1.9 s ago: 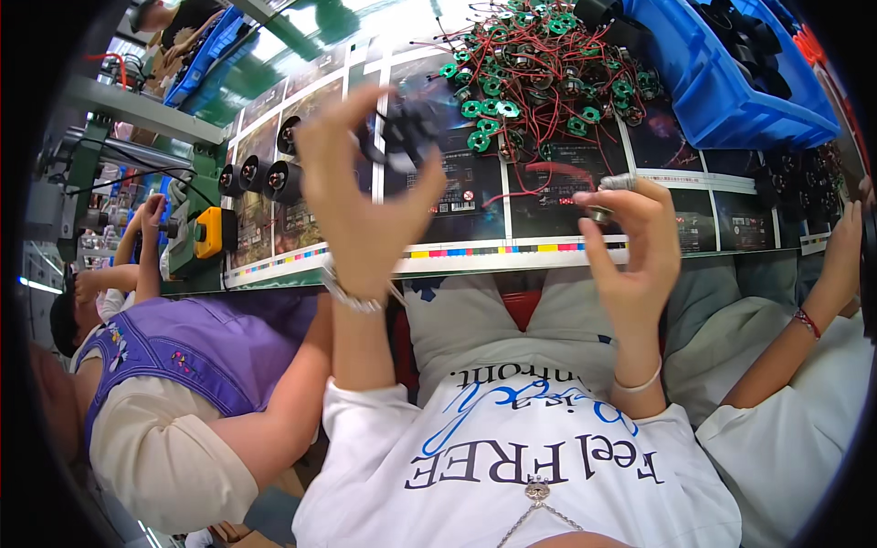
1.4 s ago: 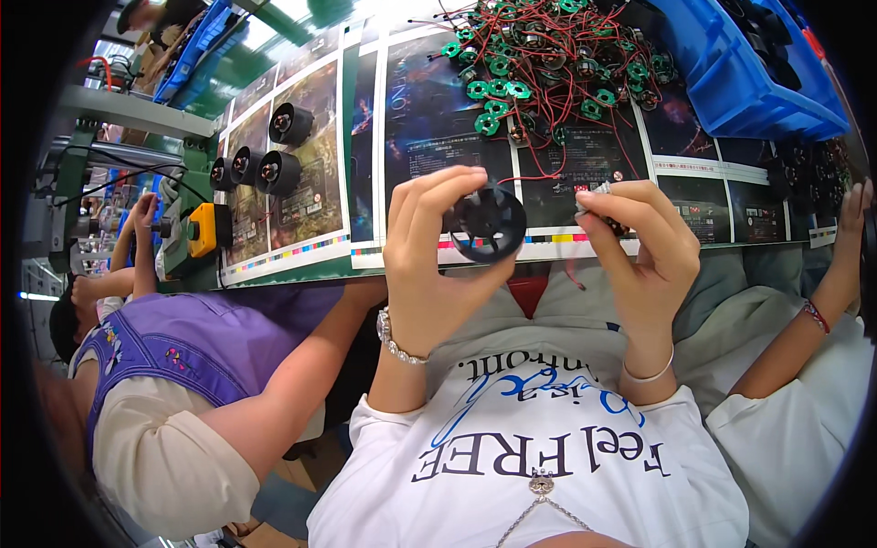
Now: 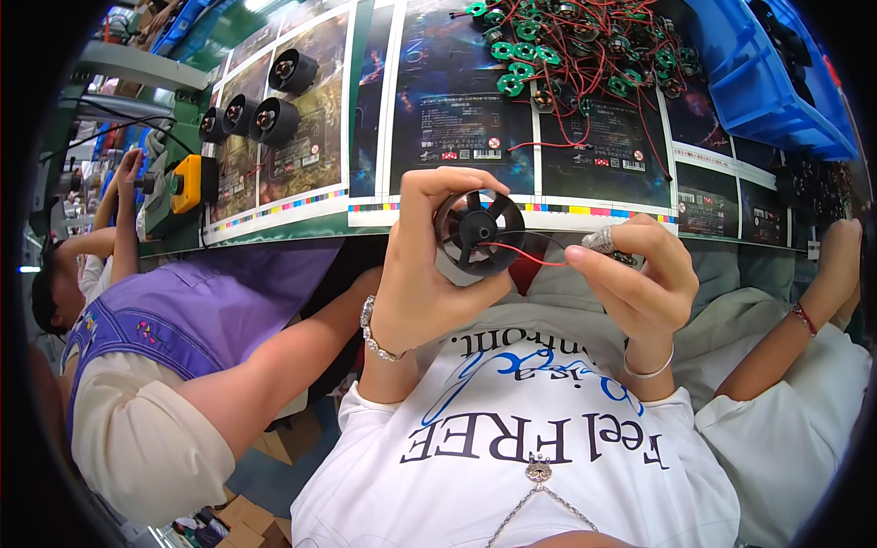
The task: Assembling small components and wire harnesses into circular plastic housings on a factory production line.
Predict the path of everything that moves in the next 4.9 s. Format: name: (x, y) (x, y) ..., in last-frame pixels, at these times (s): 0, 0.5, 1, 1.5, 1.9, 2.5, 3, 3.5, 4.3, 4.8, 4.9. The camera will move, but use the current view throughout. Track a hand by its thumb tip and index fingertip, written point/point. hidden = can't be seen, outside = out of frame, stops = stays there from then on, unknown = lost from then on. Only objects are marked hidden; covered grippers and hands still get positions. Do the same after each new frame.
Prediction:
black round plastic housing: (480, 232) (474, 236) (541, 242) (563, 257) (553, 277) (616, 300) (648, 255) (576, 285) (574, 295) (564, 274) (582, 229)
small motor board with red and black wires: (617, 256) (585, 269) (609, 268) (631, 267) (619, 275) hidden hidden hidden hidden hidden hidden
left hand: (500, 268)/(494, 173) (503, 261)/(511, 169) (543, 262)/(561, 192) (555, 275)/(576, 220) (544, 286)/(557, 232) (614, 320)/(608, 263) (641, 280)/(608, 239) (599, 290)/(575, 216) (599, 310)/(604, 233) (577, 304)/(599, 233) (574, 297)/(586, 207)
right hand: (575, 267)/(567, 254) (574, 281)/(569, 265) (580, 278)/(581, 263) (606, 264)/(610, 245) (600, 282)/(592, 256) (641, 286)/(641, 235) (687, 242)/(655, 209) (578, 274)/(580, 225) (575, 280)/(569, 236) (587, 263)/(589, 224) (606, 246)/(611, 219)

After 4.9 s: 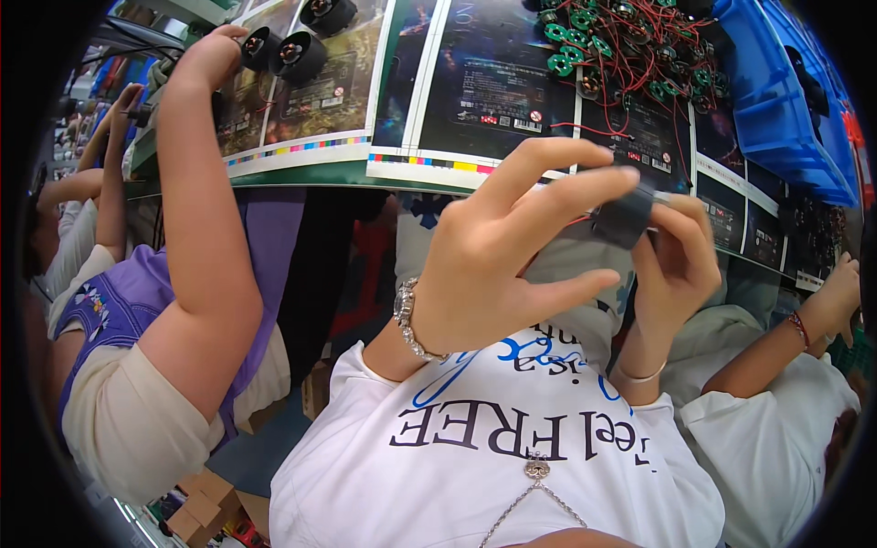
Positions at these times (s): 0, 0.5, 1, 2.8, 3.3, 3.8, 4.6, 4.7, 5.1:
black round plastic housing: (623, 215) (559, 154) outside outside outside outside hidden hidden hidden
bunch of assembled black housings: hidden hidden hidden (801, 230) (794, 215) (788, 241) (335, 46) (328, 38) (342, 30)
left hand: (598, 278)/(634, 196) (526, 188)/(528, 117) (440, 85)/(395, 5) (458, 122)/(449, 56) unknown
right hand: (623, 234)/(636, 210) (635, 209)/(655, 186) (752, 203)/(793, 202) (774, 217)/(806, 218) (776, 207)/(808, 213) (775, 232)/(804, 237) (355, 110)/(327, 42) (342, 100)/(311, 33) unknown

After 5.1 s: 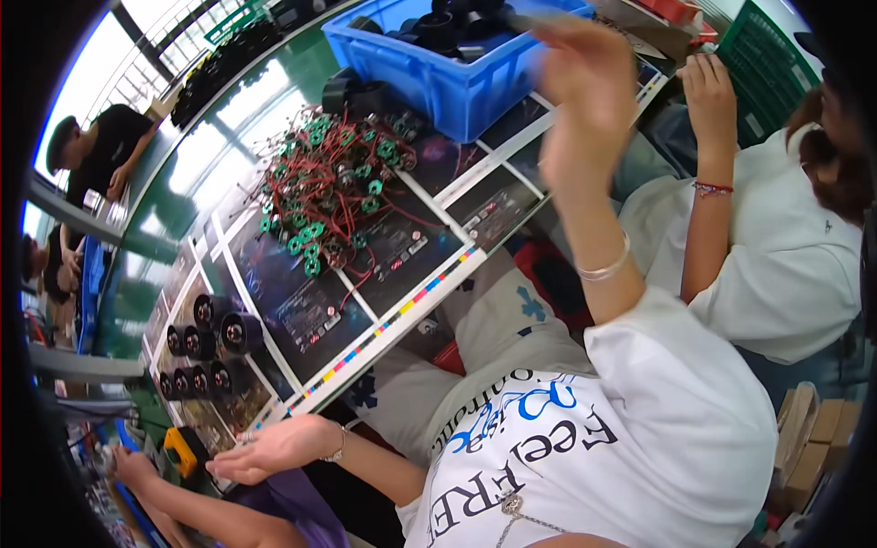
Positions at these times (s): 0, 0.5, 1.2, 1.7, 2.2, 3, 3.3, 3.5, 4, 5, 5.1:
bunch of assembled black housings: hidden (606, 69) (494, 162) (277, 348) (283, 340) (240, 360) (234, 370) (234, 373) (231, 388) (252, 413) (248, 401)
left hand: (233, 464)/(208, 463) (226, 445)/(198, 448) (315, 403)/(248, 438) (326, 382)/(263, 392) (319, 334)/(284, 318) (265, 338)/(237, 345) (261, 346)/(245, 354) (258, 351)/(245, 358) (261, 360)/(250, 368) (302, 397)/(255, 405) (296, 387)/(251, 393)
right hand: (502, 103)/(519, 51) (599, 77)/(614, 62) (504, 208)/(515, 182) (322, 380)/(288, 371) (412, 316)/(383, 284) (519, 100)/(529, 74) (513, 99)/(529, 73) (524, 105)/(543, 80) (531, 112)/(548, 85) (420, 159)/(405, 96) (438, 34)/outside

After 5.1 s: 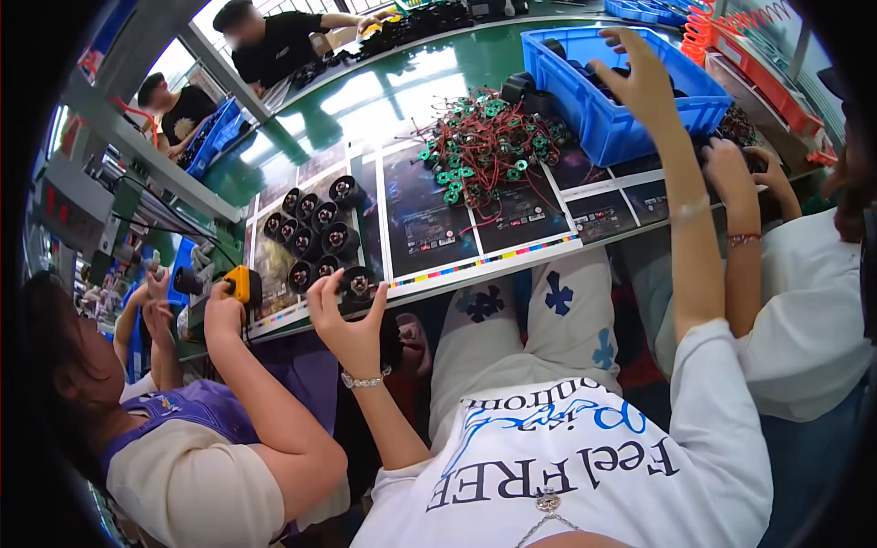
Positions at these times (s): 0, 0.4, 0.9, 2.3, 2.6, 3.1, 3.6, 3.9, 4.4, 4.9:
black round plastic housing: hidden hidden hidden hidden (432, 249) (429, 260) (398, 263) (394, 269) (401, 272) (421, 272)
left hand: (379, 286)/(340, 272) (353, 282)/(328, 264) (417, 255)/(380, 227) (450, 266)/(404, 237) (454, 263)/(429, 221) (436, 265)/(409, 240) (398, 260)/(385, 250) (393, 269)/(371, 245) (412, 277)/(385, 245) (447, 290)/(407, 234)
right hand: (591, 73)/(594, 38) (572, 89)/(556, 47) (573, 86)/(569, 52) unknown

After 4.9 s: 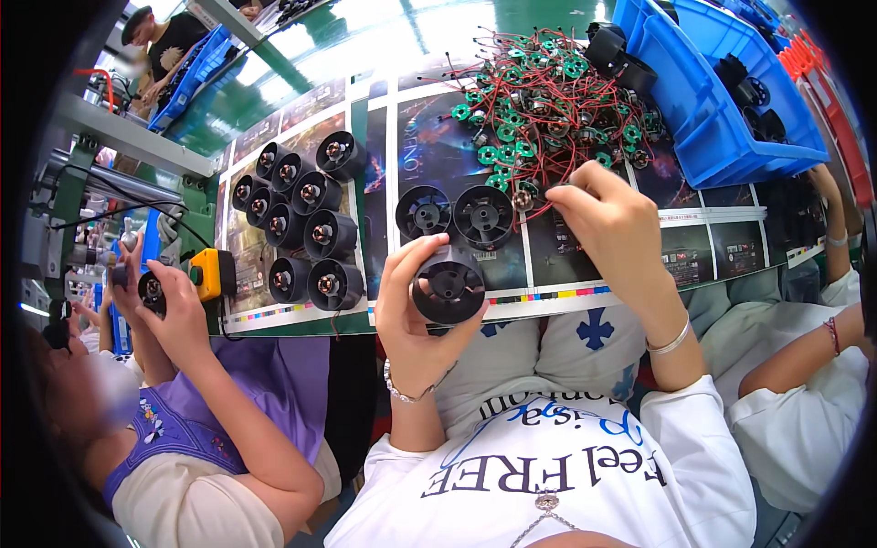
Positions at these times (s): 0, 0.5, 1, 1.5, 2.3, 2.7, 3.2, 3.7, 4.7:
black round plastic housing: (448, 286) (483, 282) (491, 318) (507, 300) (527, 312) (557, 334) (582, 319) (574, 285) (303, 248)
small motor board with red and black wires: (565, 200) (581, 297) (598, 298) (595, 318) (551, 313) (583, 324) hidden hidden (298, 248)
left hand: (477, 307)/(435, 236) (498, 303)/(462, 257) (528, 318)/(461, 299) (517, 314)/(499, 266) (510, 326)/(526, 295) (543, 338)/(556, 304) (594, 328)/(590, 290) (545, 329)/(552, 282) (370, 260)/(333, 226)
right hand: (574, 205)/(564, 190) (577, 295)/(575, 278) (557, 295)/(553, 284) (562, 306)/(564, 307) (549, 322)/(550, 306) (571, 339)/(566, 315) (551, 308)/(542, 275) (582, 312)/(574, 308) (638, 207)/(635, 197)

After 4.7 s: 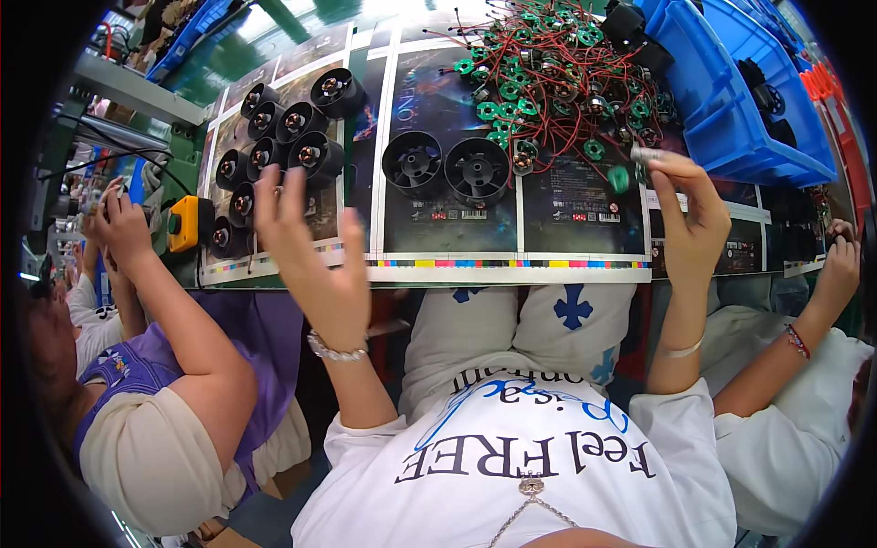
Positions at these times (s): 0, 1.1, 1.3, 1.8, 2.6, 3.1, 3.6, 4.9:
black round plastic housing: (412, 162) (419, 247) (523, 297) (550, 333) (484, 304) (492, 303) (502, 292) (564, 326)
small motor board with red and black wires: (619, 178) (580, 253) (574, 276) (639, 260) (597, 338) (596, 328) (543, 288) hidden
left hand: (348, 211)/(311, 171) (447, 263)/(403, 213) (526, 314)/(524, 260) (552, 345)/(560, 310) (505, 327)/(487, 264) (506, 318)/(511, 274) (502, 325)/(506, 262) (581, 330)/(586, 293)
right hand: (641, 184)/(640, 172) (635, 174)/(634, 167) (640, 182)/(638, 174) (627, 238)/(623, 215) (553, 344)/(552, 341) (548, 324)/(550, 322) (535, 308)/(529, 297) (570, 329)/(548, 284)

